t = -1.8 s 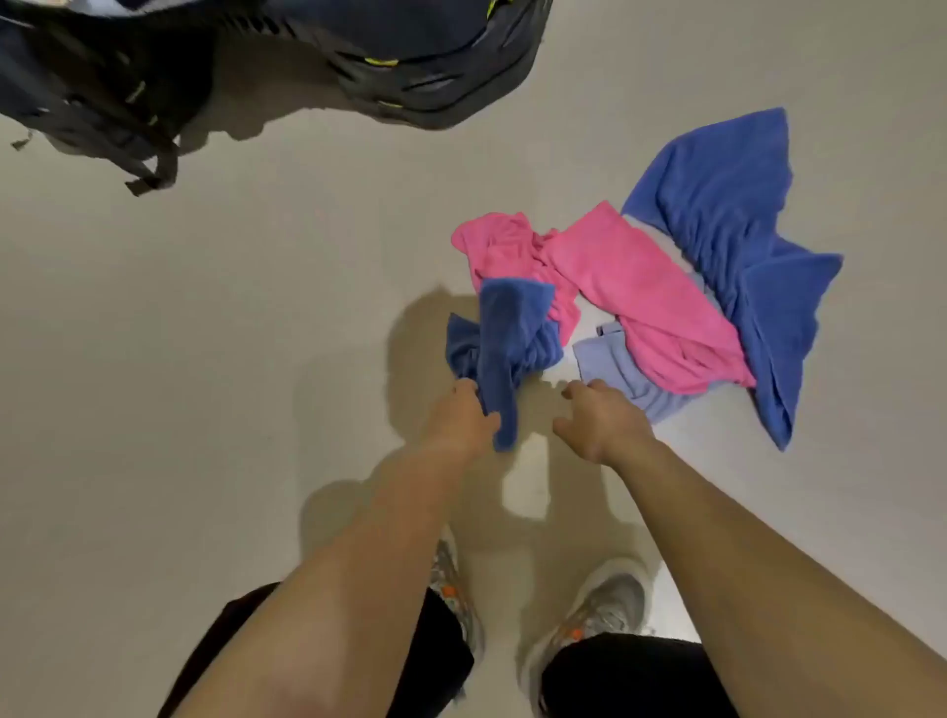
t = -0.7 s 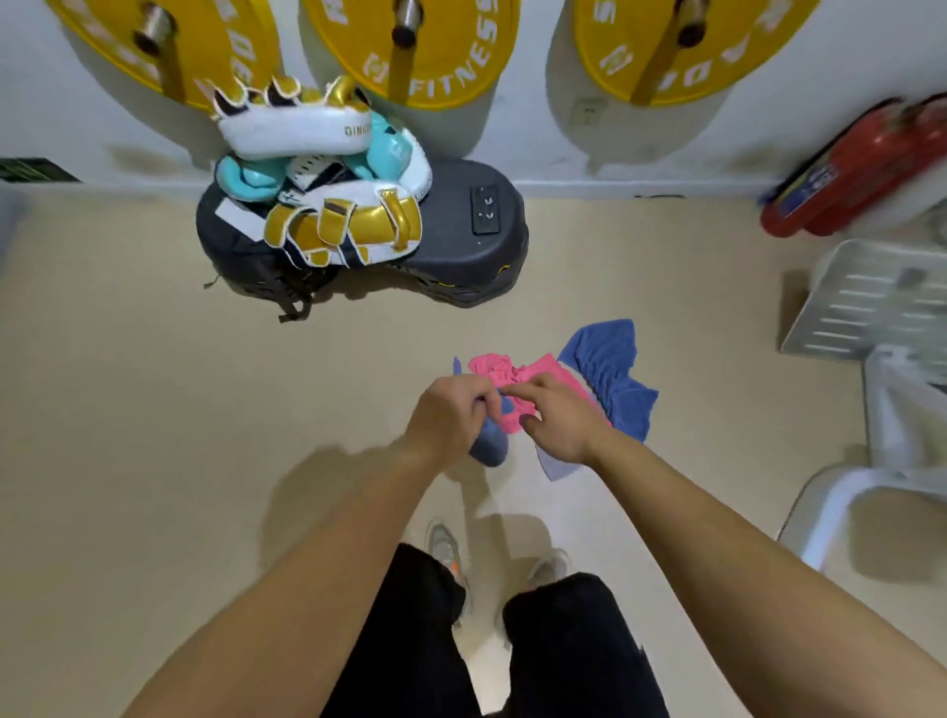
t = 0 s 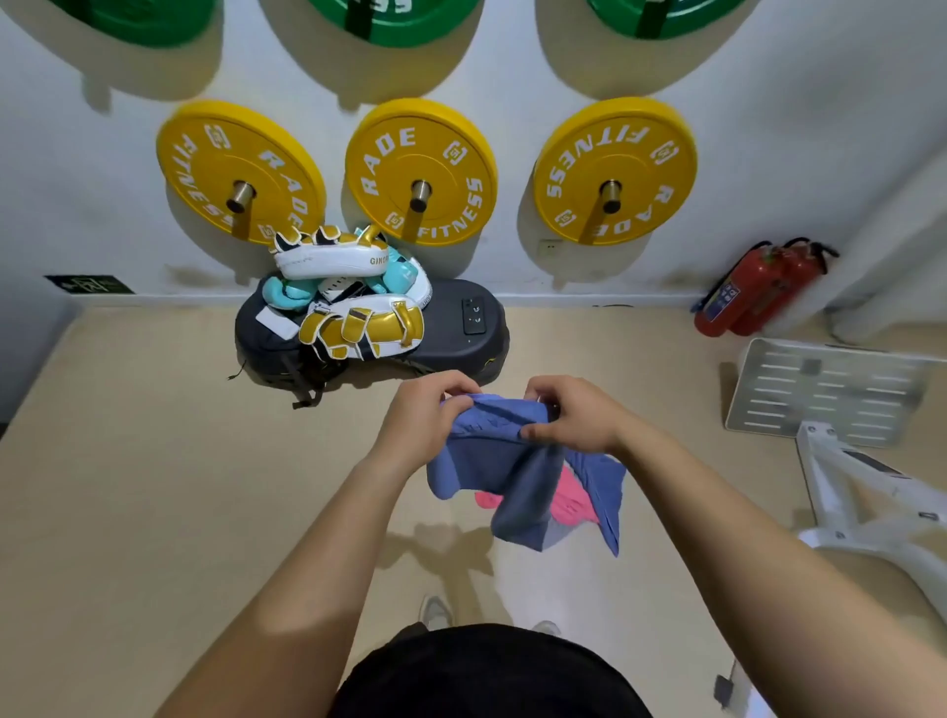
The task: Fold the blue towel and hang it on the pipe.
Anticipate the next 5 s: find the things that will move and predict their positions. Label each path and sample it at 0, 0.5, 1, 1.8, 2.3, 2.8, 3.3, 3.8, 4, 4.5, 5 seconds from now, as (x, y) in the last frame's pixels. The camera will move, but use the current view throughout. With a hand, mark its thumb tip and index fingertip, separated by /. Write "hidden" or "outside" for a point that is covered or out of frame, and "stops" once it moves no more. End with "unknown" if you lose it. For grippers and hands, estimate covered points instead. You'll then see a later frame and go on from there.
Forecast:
blue towel: (500, 459) (516, 444) (516, 406) (478, 466) (493, 453) (525, 388) (498, 523) (530, 433) (542, 436) (552, 440) (546, 430)
left hand: (464, 397)/(479, 399) (496, 387)/(507, 387) (428, 396)/(440, 392) (467, 431)/(468, 436) (463, 410)/(471, 420) (454, 473)/(443, 489) (503, 440)/(506, 454) (464, 464)/(469, 480) (517, 455)/(512, 423) (461, 452)/(468, 439) (418, 432)/(422, 434)
right hand: (524, 433)/(535, 418) (551, 379)/(564, 397) (608, 314)/(622, 335) (489, 353)/(499, 383) (563, 363)/(561, 382) (638, 178)/(622, 197) (503, 475)/(491, 472) (550, 393)/(537, 403) (551, 395)/(542, 406) (603, 369)/(590, 379) (637, 395)/(640, 387)

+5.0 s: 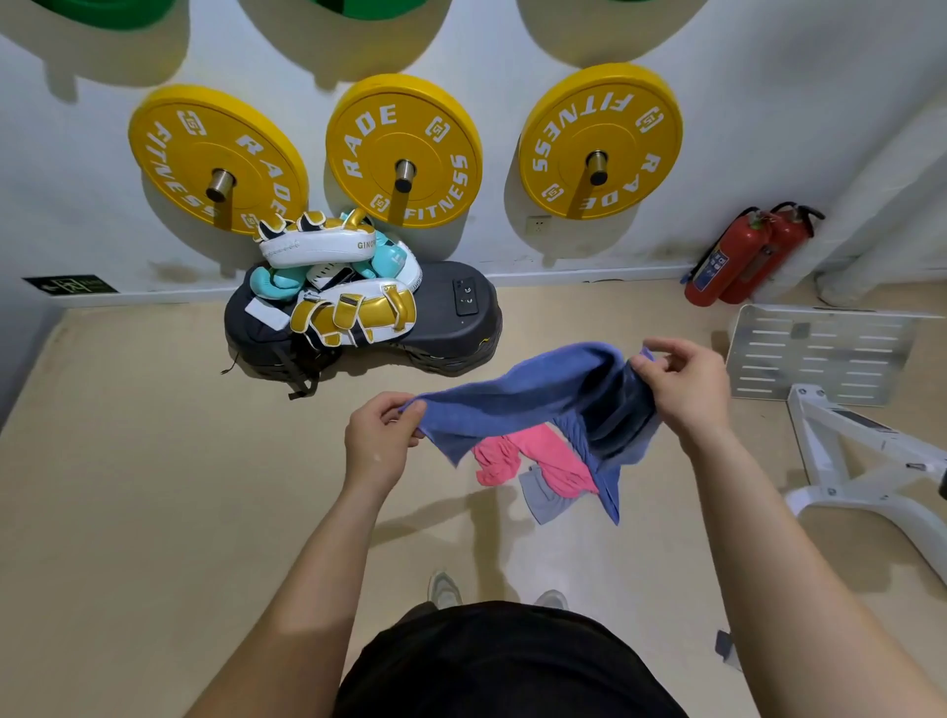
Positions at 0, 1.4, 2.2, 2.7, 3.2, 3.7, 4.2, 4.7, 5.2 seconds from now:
blue towel: (545, 397) (496, 495) (501, 462) (528, 415) (526, 438) (527, 425) (522, 437) (519, 449) (508, 473)
left hand: (418, 406)/(421, 407) (497, 434)/(501, 430) (492, 424)/(494, 420) (415, 472)/(428, 472) (393, 465)/(408, 457) (413, 421)/(415, 426) (488, 405)/(479, 411) (517, 427)/(527, 414) (513, 426)/(511, 416)
right hand: (633, 356)/(635, 349) (518, 433)/(505, 426) (513, 401)/(505, 406) (583, 331)/(576, 336) (634, 357)/(624, 361) (660, 351)/(653, 357) (576, 408)/(577, 413) (536, 423)/(536, 423) (516, 434)/(520, 422)

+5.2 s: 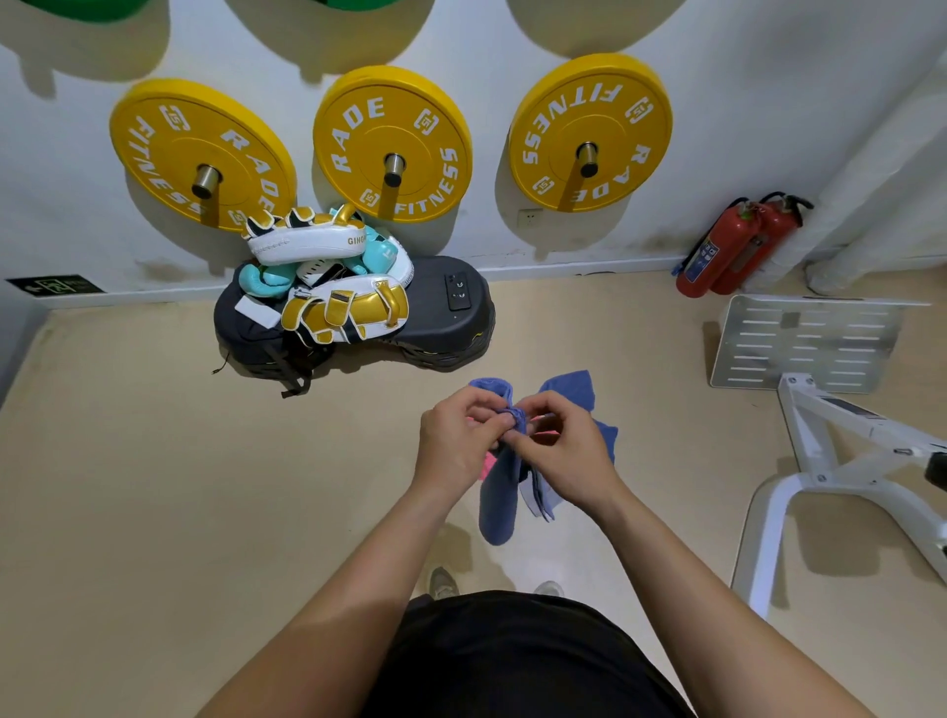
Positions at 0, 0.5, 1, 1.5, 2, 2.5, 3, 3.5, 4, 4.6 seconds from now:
blue towel: (502, 466) (503, 432) (495, 428) (500, 432) (503, 423) (562, 361) (517, 405) (511, 434) (511, 425) (513, 410)
left hand: (506, 420)/(504, 409) (444, 426)/(438, 414) (453, 410)/(452, 394) (495, 392)/(502, 374) (495, 420)/(484, 393) (456, 413)/(463, 420) (403, 360)/(395, 363) (504, 386)/(496, 396) (502, 388)/(506, 396) (481, 389)/(490, 395)
right hand: (509, 428)/(513, 416) (540, 403)/(534, 408) (543, 381)/(536, 382) (545, 430)/(533, 381) (478, 381)/(494, 374) (643, 252)/(649, 265) (633, 366)/(633, 377) (529, 406)/(535, 423) (515, 407)/(519, 405) (529, 436)/(545, 369)

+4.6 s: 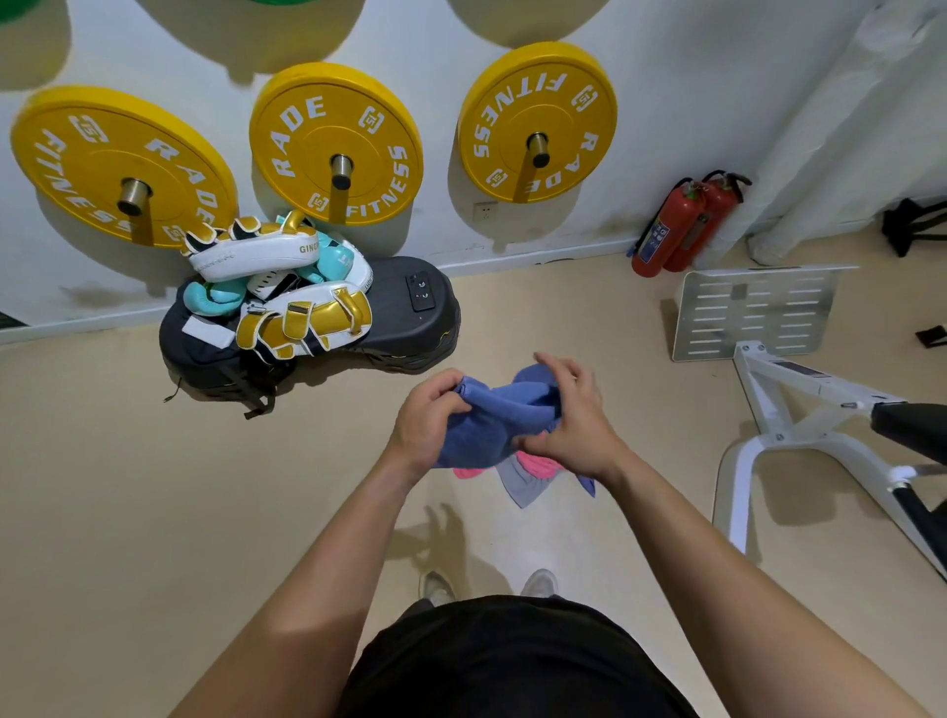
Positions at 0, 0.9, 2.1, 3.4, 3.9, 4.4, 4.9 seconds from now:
blue towel: (500, 419) (727, 347) outside (920, 47) (929, 47) (922, 52) (913, 55)
left hand: (466, 402)/(476, 408) (703, 291)/(682, 297) outside/(941, 34) (898, 39)/(897, 39) (926, 33)/(922, 26) (922, 49)/(914, 36) (910, 49)/(908, 41)
right hand: (518, 442)/(526, 372) (780, 308)/(778, 328) outside (942, 43)/(938, 31) (929, 37)/(923, 34) (922, 53)/(920, 36) (917, 68)/(919, 52)

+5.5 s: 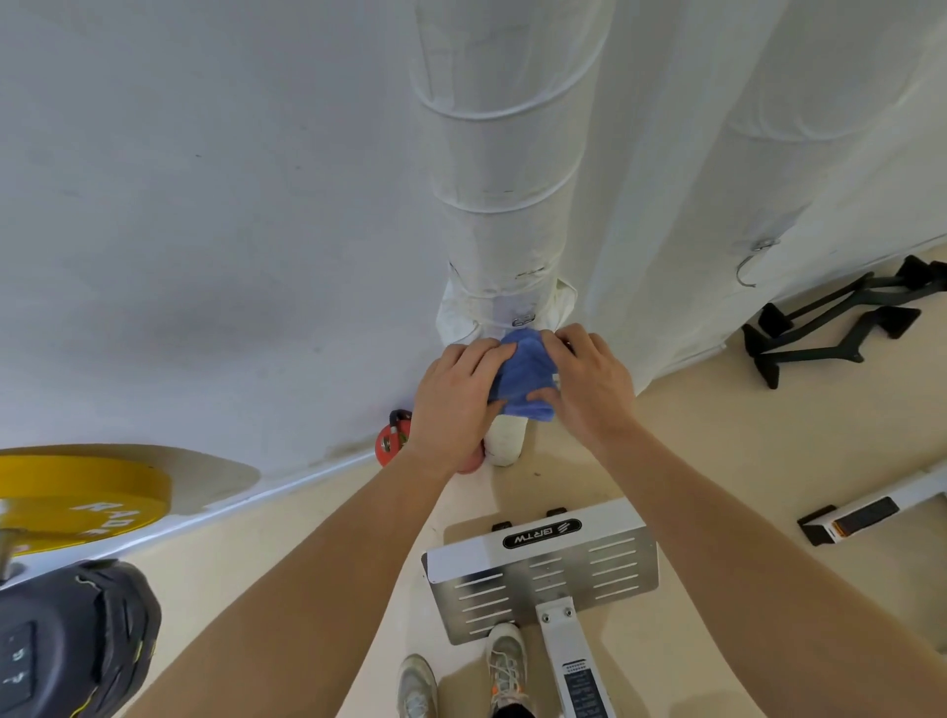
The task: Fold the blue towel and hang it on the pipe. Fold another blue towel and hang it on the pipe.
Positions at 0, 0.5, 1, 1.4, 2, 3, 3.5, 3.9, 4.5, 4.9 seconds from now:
left hand: (502, 395)/(504, 349) (509, 409)/(507, 340) (445, 421)/(436, 364) (203, 602)/(196, 538) outside outside outside outside outside outside
right hand: (543, 399)/(547, 348) (529, 404)/(550, 322) (529, 427)/(554, 369) (270, 574)/(297, 517) outside outside outside outside outside outside

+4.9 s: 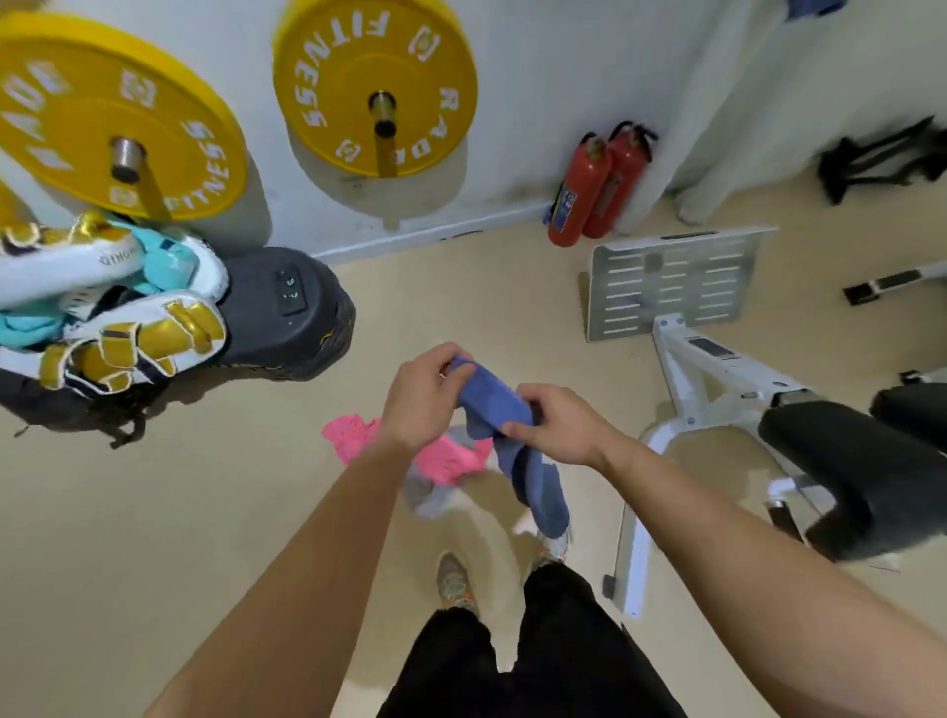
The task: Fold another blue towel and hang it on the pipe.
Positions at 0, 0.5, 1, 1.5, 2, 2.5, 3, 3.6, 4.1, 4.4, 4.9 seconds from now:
blue towel: (513, 437) (588, 475) (655, 496) (621, 469) (653, 564) (624, 475) (632, 546) (625, 519) (661, 572) (636, 553) (612, 533)
left hand: (464, 368)/(471, 375) (556, 404)/(565, 406) (666, 466)/(680, 468) (568, 380)/(569, 370) (674, 505)/(681, 507) (582, 443)/(591, 449) (627, 478)/(634, 480) (673, 512)/(711, 529) (686, 520)/(710, 517) (693, 522)/(708, 534) (646, 481)/(674, 504)
right hand: (504, 429)/(522, 428) (668, 454)/(683, 490) (719, 500)/(732, 517) (740, 508)/(757, 541) (695, 508)/(721, 532) (735, 527)/(743, 539) (716, 543)/(678, 516) (698, 524)/(698, 537) (703, 528)/(725, 539) (696, 543)/(704, 512) (667, 529)/(682, 535)

